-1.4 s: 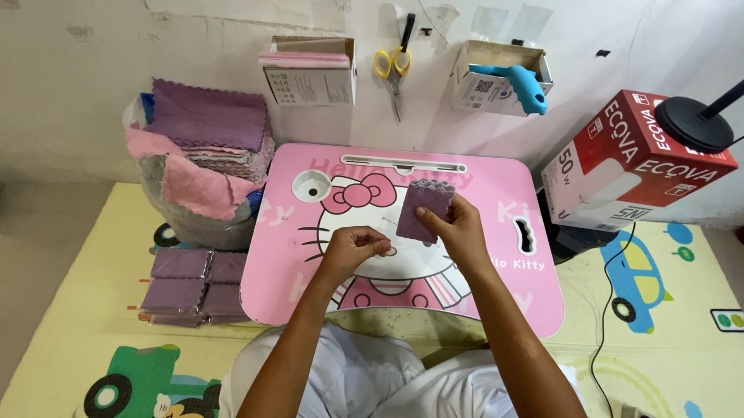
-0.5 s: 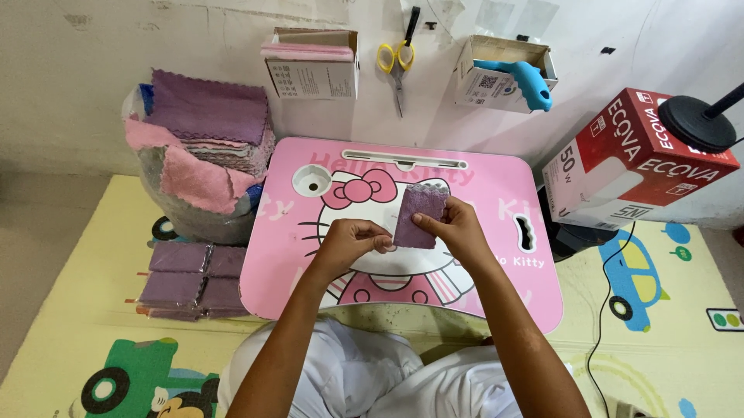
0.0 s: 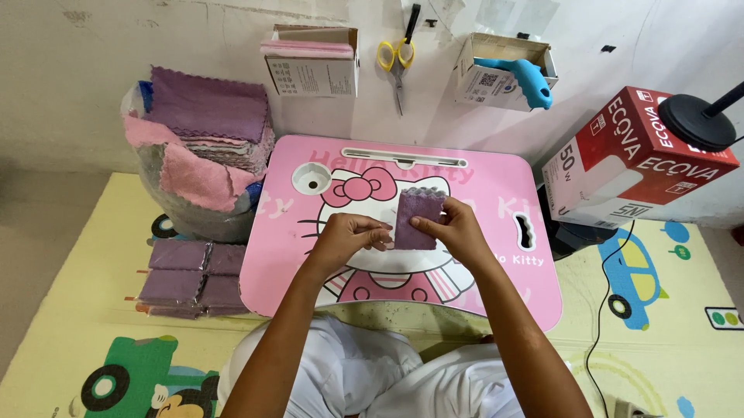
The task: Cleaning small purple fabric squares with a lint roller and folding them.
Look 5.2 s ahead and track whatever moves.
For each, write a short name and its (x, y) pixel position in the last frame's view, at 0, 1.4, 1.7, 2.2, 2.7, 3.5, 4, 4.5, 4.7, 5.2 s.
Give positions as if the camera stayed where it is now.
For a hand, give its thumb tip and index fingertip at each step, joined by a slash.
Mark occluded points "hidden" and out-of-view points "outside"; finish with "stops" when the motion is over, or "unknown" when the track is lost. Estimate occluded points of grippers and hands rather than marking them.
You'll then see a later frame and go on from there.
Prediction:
folded purple cloth: (418, 219) (415, 246) (418, 246) (418, 249) (420, 250) (420, 251) (418, 252) (414, 252) (414, 252) (413, 262)
clear plastic sleeve: (385, 240) (381, 269) (386, 268) (389, 266) (397, 257) (406, 252) (408, 252) (414, 248) (415, 246) (417, 254)
left hand: (390, 233)/(391, 232) (389, 237)/(394, 221) (389, 237)/(396, 217) (395, 238)/(399, 216) (397, 241)/(400, 200) (404, 237)/(399, 196) (406, 240)/(405, 201) (410, 239)/(410, 200) (411, 236)/(408, 198) (415, 240)/(414, 204)
right hand: (412, 221)/(420, 214) (406, 245)/(421, 252) (412, 247)/(424, 251) (408, 245)/(415, 248) (398, 247)/(408, 245) (399, 249)/(413, 225) (408, 254)/(411, 221) (422, 258)/(418, 223) (415, 256)/(414, 217) (425, 263)/(415, 219)

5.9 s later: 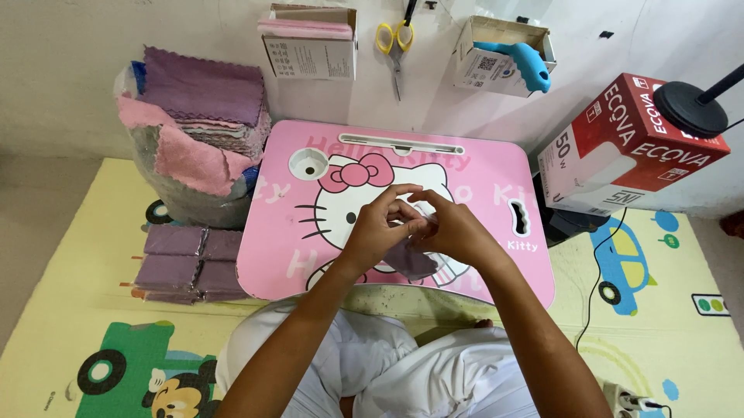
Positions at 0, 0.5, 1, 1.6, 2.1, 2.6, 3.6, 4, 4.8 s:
folded purple cloth: (409, 255) (413, 261) (412, 250) (409, 242) (407, 242) (413, 240) (414, 245) (415, 243) (415, 230)
clear plastic sleeve: (413, 250) (416, 256) (414, 236) (412, 228) (410, 228) (414, 230) (414, 241) (415, 240) (415, 230)
left hand: (423, 225)/(422, 189) (430, 228)/(427, 192) (400, 228)/(402, 223) (389, 217)/(390, 215) (385, 212)/(387, 217) (390, 217)/(394, 213) (383, 219)/(391, 216) (389, 237)/(384, 237) (415, 261)/(413, 229)
right hand: (417, 246)/(409, 204) (414, 255)/(407, 205) (470, 193)/(477, 158) (451, 218)/(446, 216) (443, 221)/(438, 221) (446, 226)/(441, 220) (450, 229)/(447, 225) (454, 230)/(451, 234) (437, 237)/(443, 211)

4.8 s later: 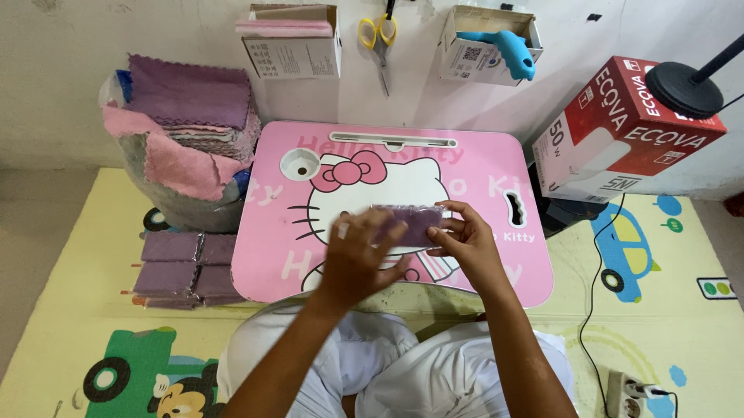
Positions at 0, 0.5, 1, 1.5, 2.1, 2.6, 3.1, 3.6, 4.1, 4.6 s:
folded purple cloth: (407, 225) (380, 218) (333, 234) (189, 286) (209, 285) (221, 282) (212, 282) stops
clear plastic sleeve: (407, 225) (380, 218) (333, 234) (188, 284) (209, 285) (221, 282) (212, 282) stops
left hand: (408, 256)/(404, 224) (384, 241)/(372, 225) (313, 250)/(305, 240) (167, 310)/(153, 299) (188, 298)/(183, 292) (199, 291)/(188, 285) (180, 293)/(177, 287) (139, 179)/(139, 176) (196, 106)/(201, 111) (194, 118)/(200, 128)
right hand: (430, 231)/(435, 204) (395, 244)/(399, 206) (359, 252)/(366, 221) (218, 294)/(228, 266) (228, 295)/(240, 277) (243, 288)/(255, 278) (214, 299)/(242, 282) (208, 205)/(200, 182) (229, 127)/(224, 117) (230, 125)/(228, 119)

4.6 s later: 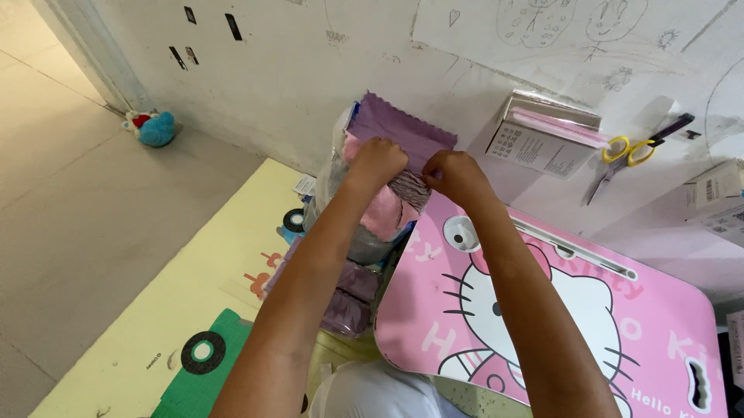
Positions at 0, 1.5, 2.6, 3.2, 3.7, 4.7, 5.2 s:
purple cloth with grey back: (406, 134) (418, 121) (588, 364) (581, 344) stops
blue lint roller: outside outside outside outside outside outside (684, 412)
left hand: (393, 160)/(393, 170) (390, 91)/(399, 84) (541, 355)/(536, 349) (547, 340)/(560, 315) (551, 340)/(557, 318) (541, 338)/(550, 314) (553, 364)/(552, 317)
right hand: (426, 179)/(425, 173) (445, 138)/(437, 124) (607, 314)/(604, 308) (580, 295)/(585, 287) outside outside outside

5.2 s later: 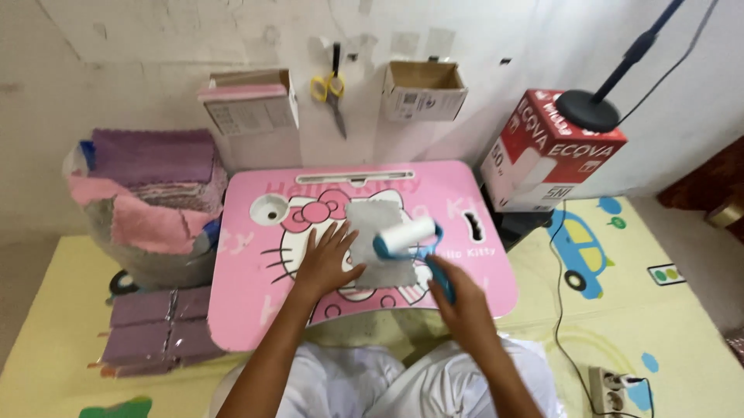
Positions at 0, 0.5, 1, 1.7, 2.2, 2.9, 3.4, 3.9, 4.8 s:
blue lint roller: (416, 247) (405, 262) (391, 221) (389, 214) (401, 254) (407, 274) (379, 207) (394, 270) (377, 235)
left hand: (365, 266)/(356, 233) (364, 273)/(354, 232) (365, 272)/(353, 232) (365, 273)/(353, 231) (366, 274)/(352, 228) (362, 272)/(352, 230) (359, 272)/(352, 237) (349, 265)/(343, 234) (360, 279)/(338, 234)
right hand: (430, 284)/(428, 256) (414, 293)/(412, 272) (396, 247)/(397, 229) (392, 237)/(392, 220) (406, 288)/(408, 263) (414, 312)/(414, 283) (383, 227)/(382, 210) (404, 305)/(399, 280) (381, 263)/(379, 241)

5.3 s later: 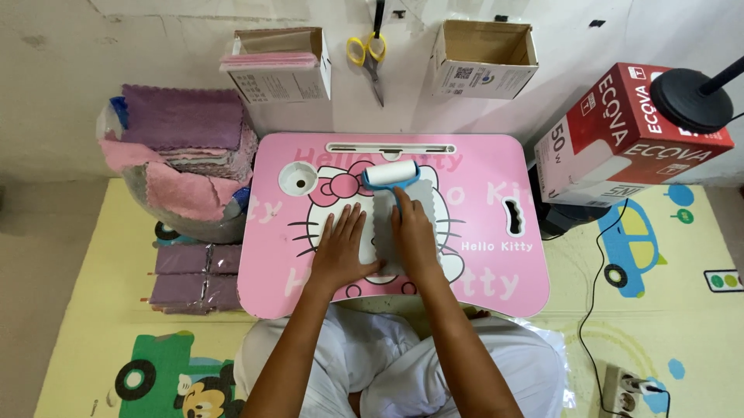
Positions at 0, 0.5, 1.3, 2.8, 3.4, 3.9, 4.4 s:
blue lint roller: (393, 181) (444, 146) (496, 22) (492, 71) stops
left hand: (384, 265)/(363, 214) (386, 266)/(364, 216) (383, 262)/(364, 213) (389, 279)/(386, 263) (393, 291)/(386, 264) (383, 265)/(386, 257) (380, 217)/(376, 216)
right hand: (396, 208)/(396, 189) (449, 198)/(453, 169) (512, 42)/(513, 15) (431, 254)/(430, 234) (429, 275)/(430, 273) (432, 277)/(435, 270) (430, 222)/(435, 224)

